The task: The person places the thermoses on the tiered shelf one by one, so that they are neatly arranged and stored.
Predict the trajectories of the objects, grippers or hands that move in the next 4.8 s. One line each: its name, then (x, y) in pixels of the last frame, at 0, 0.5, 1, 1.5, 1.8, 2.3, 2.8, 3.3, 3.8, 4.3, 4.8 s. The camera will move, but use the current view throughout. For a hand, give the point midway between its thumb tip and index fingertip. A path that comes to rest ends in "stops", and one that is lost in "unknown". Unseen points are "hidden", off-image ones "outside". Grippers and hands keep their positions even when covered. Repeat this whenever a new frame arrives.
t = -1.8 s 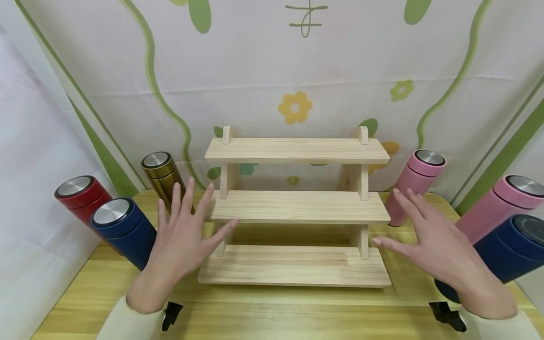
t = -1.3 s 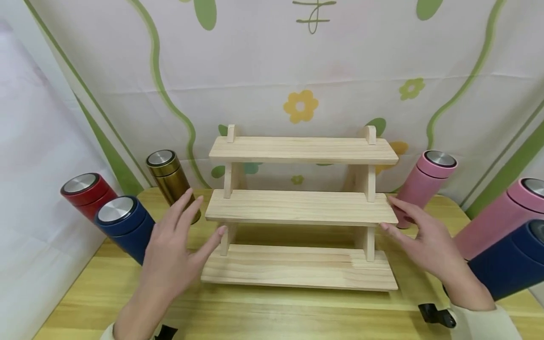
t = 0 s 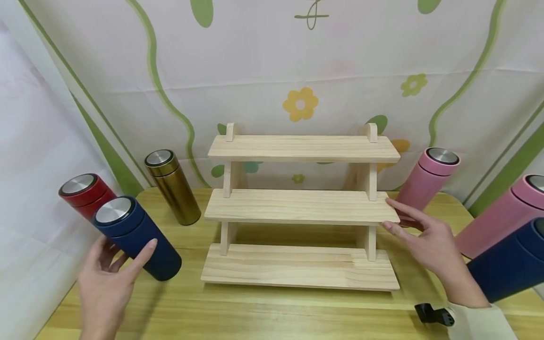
navy blue thermos: (139, 239) (139, 239) (139, 239) (139, 239) (138, 239) (136, 231) (137, 224) (146, 220) (154, 215) (159, 210) (173, 197)
left hand: (130, 233) (138, 236) (142, 238) (150, 243) (151, 244) (150, 237) (153, 232) (159, 228) (167, 221) (175, 217) (187, 206)

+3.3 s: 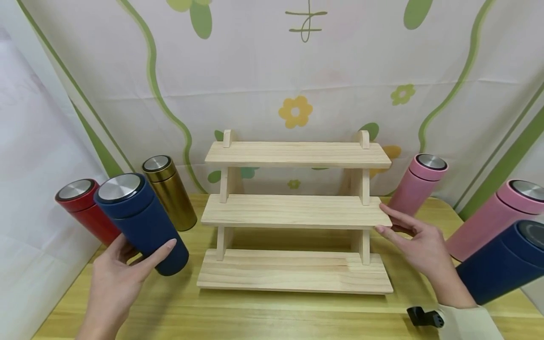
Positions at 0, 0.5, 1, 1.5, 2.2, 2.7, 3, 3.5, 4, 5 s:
navy blue thermos: (143, 224) (151, 219) (157, 214) (171, 201) (189, 193) (196, 188) (203, 184) (217, 176) (232, 166) (267, 151)
left hand: (156, 232) (164, 226) (172, 221) (184, 210) (200, 202) (207, 199) (214, 193) (228, 187) (244, 180) (277, 167)

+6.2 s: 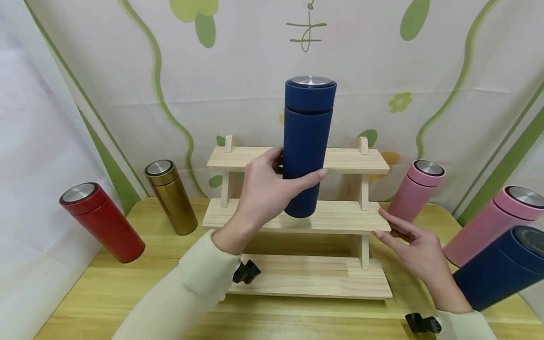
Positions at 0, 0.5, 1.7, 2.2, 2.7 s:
navy blue thermos: (306, 146) (318, 122) (345, 103) (351, 105) (358, 102)
left hand: (313, 161) (326, 139) (350, 118) (354, 119) (361, 116)

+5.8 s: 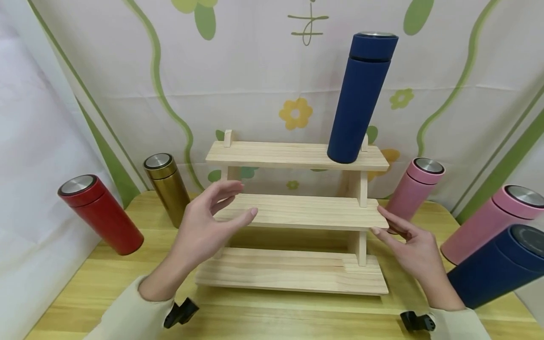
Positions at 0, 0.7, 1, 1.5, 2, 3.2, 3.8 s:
left hand: (248, 199) (222, 224) (212, 223) (175, 215) (131, 212) (99, 217) (108, 215)

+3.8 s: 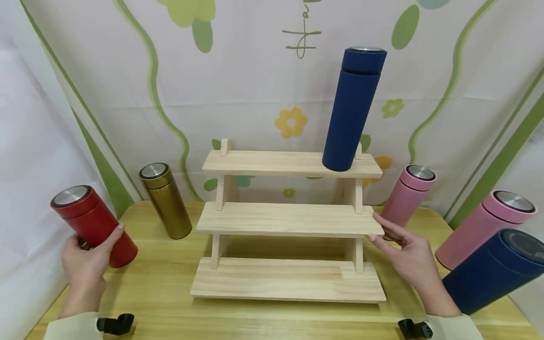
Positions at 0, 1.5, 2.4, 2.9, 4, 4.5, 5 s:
red thermos: (94, 227) (95, 227) (93, 229) (92, 225) (102, 215) (111, 207) (128, 198)
left hand: (101, 225) (105, 231) (106, 231) (106, 231) (121, 224) (131, 221) (146, 210)

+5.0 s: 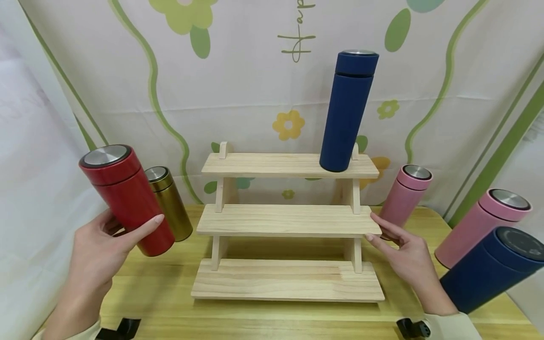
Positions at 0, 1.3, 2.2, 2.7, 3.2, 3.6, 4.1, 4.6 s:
red thermos: (128, 200) (162, 175) (202, 143) (219, 129) (228, 112) (232, 105) (233, 110) (234, 111)
left hand: (146, 212) (177, 187) (214, 157) (229, 143) (239, 124) (242, 116) (242, 120) (242, 121)

